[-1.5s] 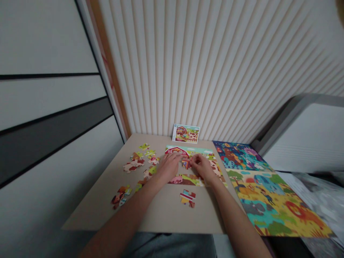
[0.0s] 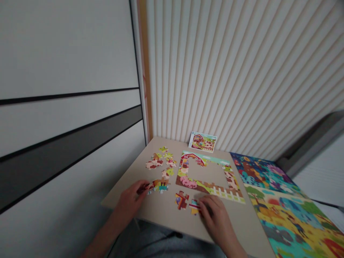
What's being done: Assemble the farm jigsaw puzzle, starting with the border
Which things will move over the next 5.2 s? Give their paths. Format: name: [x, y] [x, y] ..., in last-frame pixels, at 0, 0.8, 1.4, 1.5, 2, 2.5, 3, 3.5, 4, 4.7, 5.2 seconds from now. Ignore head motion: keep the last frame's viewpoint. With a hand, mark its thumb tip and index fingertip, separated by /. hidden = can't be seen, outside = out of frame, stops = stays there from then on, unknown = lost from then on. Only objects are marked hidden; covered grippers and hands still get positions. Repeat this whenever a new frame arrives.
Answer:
red barn puzzle piece with white chickens: [144, 188] [201, 167] stops
left hand: [149, 189]/[151, 184] [194, 169]/[200, 166] [196, 172]/[203, 168] [196, 172]/[204, 168] [194, 173]/[202, 168] [194, 174]/[202, 168] [195, 174]/[203, 168] [196, 173]/[202, 169] [195, 173]/[202, 170] [194, 171]/[200, 167] [188, 164]/[187, 160]
right hand: [201, 204]/[198, 203] [205, 167]/[205, 168] [204, 168]/[205, 168] [204, 168]/[205, 169] [203, 169]/[204, 169] [204, 172]/[204, 168] [206, 169]/[204, 166] [206, 170]/[204, 165] [206, 170]/[204, 167] [206, 170]/[204, 166] [221, 167]/[223, 164]

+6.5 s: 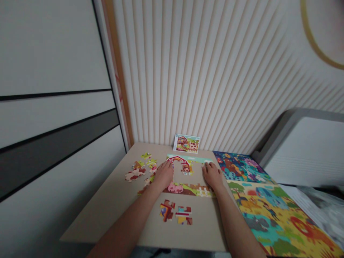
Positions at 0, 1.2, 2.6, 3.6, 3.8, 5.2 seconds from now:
pink and brown cow-spot puzzle piece: [131, 176] [120, 174] [164, 173] [179, 174] [180, 172] [178, 184]
left hand: [171, 171]/[174, 168] [133, 182]/[132, 176] [159, 181]/[165, 165] [176, 172]/[176, 169] [178, 174]/[178, 168] [179, 178]/[181, 174]
right hand: [205, 167]/[205, 163] [197, 169]/[195, 164] [191, 172]/[188, 168] [185, 174]/[185, 179] [184, 174]/[184, 180] [182, 179]/[180, 179]

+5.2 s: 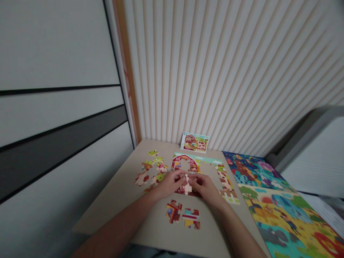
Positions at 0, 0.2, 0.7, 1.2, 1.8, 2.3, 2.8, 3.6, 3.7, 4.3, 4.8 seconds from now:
barn puzzle piece with red and white stripe: [191, 219] [191, 219] [191, 219] [191, 219] [191, 219] [191, 219] [191, 219] [196, 221] [196, 221] [206, 216] [211, 215]
pink and brown cow-spot puzzle piece: [186, 185] [186, 185] [179, 178] [134, 180] [133, 182] [128, 184] stops
left hand: [187, 178]/[189, 174] [187, 178]/[189, 175] [178, 170]/[183, 169] [136, 175]/[140, 174] [132, 178]/[135, 174] [177, 217]/[178, 205] [178, 225]/[181, 203] [170, 218]/[183, 210] [172, 221]/[185, 216] [173, 222]/[183, 222] [173, 222]/[184, 221]
right hand: [190, 180]/[187, 179] [189, 180]/[187, 181] [192, 180]/[190, 179] [200, 228]/[198, 206] [200, 228]/[198, 213] [199, 228]/[198, 213] [200, 230]/[199, 214] [208, 220]/[206, 209] [207, 222]/[204, 209] [205, 222]/[204, 204] [217, 213]/[216, 210]

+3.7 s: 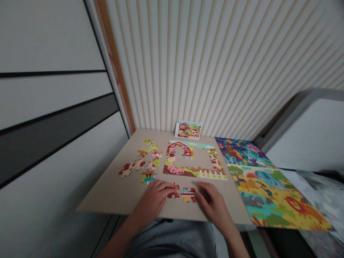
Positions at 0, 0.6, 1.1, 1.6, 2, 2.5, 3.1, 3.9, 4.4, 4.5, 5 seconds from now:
barn puzzle piece with red and white stripe: [189, 195] [198, 190] [202, 189] [202, 187] [201, 187] [195, 160] [180, 150] [177, 151] [184, 152] [183, 157] [176, 168]
left hand: [168, 196]/[179, 192] [169, 197]/[178, 197] [169, 197]/[178, 196] [168, 197]/[178, 196] [167, 196]/[178, 193] [171, 158]/[174, 159] [171, 155]/[174, 153] [172, 157]/[176, 155] stops
right hand: [199, 195]/[196, 185] [196, 195]/[196, 182] [206, 187]/[207, 185] [210, 185]/[208, 185] [209, 185]/[208, 186] [200, 157]/[200, 158] [183, 147]/[184, 150] [180, 155]/[176, 148] [185, 157]/[182, 148] [185, 163]/[182, 153] [181, 176]/[176, 165]

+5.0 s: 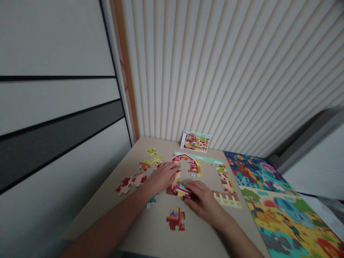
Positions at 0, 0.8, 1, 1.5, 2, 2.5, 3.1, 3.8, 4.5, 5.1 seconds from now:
barn puzzle piece with red and white stripe: [182, 191] [182, 161] [182, 161] [185, 161] stops
left hand: [177, 174]/[181, 171] [178, 170]/[180, 166] [178, 169]/[180, 165] [180, 166]/[186, 163] [181, 167]/[188, 164] [181, 171]/[187, 165] [183, 171]/[187, 162] [196, 186]/[199, 175] [185, 212]/[189, 205] [176, 236]/[181, 220]
right hand: [187, 201]/[182, 186] [188, 166]/[184, 164] [188, 166]/[183, 163] [188, 166]/[183, 163] [196, 166]/[190, 163] [194, 169]/[189, 164] [195, 166]/[194, 159] [218, 210]/[211, 199] [219, 217]/[211, 211] [218, 217]/[211, 210]

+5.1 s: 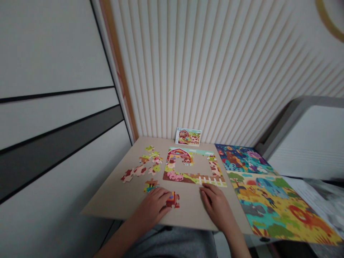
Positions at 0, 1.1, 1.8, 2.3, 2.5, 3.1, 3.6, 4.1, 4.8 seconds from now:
red barn puzzle piece with blue patch: [173, 201] [178, 160] [178, 159] [178, 159] [178, 159] hidden hidden [173, 159] [173, 159]
left hand: [170, 209]/[175, 197] [178, 164]/[180, 161] [179, 163]/[180, 162] [179, 164]/[180, 163] [178, 163]/[180, 163] [182, 165]/[188, 161] [192, 159]/[190, 150] [191, 159]/[193, 157] [199, 159]/[200, 154]

